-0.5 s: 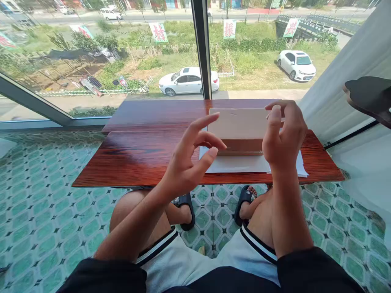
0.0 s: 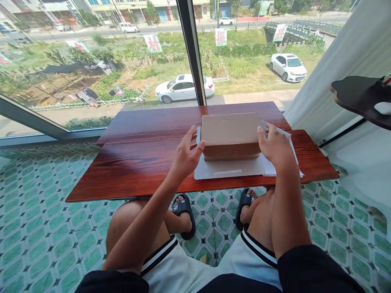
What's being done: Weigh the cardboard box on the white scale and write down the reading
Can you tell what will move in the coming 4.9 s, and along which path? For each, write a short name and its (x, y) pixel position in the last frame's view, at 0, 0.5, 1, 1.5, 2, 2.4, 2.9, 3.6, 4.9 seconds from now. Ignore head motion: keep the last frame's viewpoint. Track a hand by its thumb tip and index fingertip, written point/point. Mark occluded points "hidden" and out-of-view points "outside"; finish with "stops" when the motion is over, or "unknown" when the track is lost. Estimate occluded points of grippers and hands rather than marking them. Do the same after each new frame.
brown cardboard box: (231, 135) (229, 136) (231, 134) (209, 126) (178, 125) (160, 128) (161, 135) (161, 140) (160, 143)
left hand: (204, 141)/(195, 126) (208, 140)/(205, 131) (206, 140)/(206, 129) (175, 134)/(178, 121) (136, 132)/(141, 119) (120, 131)/(121, 120) (124, 134)/(127, 128) (128, 139)/(126, 138) (131, 137)/(128, 122)
right hand: (259, 129)/(264, 126) (258, 124)/(262, 132) (263, 120)/(264, 131) (242, 119)/(242, 131) (208, 130)/(211, 121) (192, 139)/(194, 122) (188, 144)/(193, 129) (183, 148)/(188, 132) (194, 141)/(194, 126)

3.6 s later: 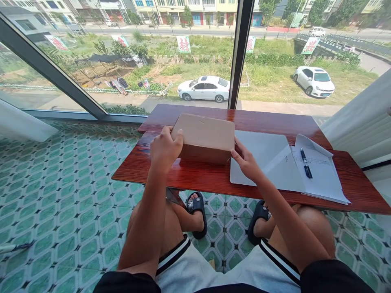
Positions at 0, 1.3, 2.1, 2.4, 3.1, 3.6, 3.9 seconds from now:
black marker pen: (306, 164) (306, 164) (306, 164) (303, 163) (336, 154) (345, 163) (345, 162)
left hand: (180, 131)/(175, 130) (191, 131)/(188, 117) (280, 192)/(291, 184) (305, 207)/(313, 199) (313, 211)/(326, 205) (312, 213)/(325, 207) (313, 214)/(323, 207)
right hand: (231, 149)/(232, 133) (244, 144)/(242, 129) (308, 154)/(309, 155) (301, 158)/(304, 158) (333, 151)/(328, 145) (322, 152)/(323, 159) (321, 153)/(323, 162)

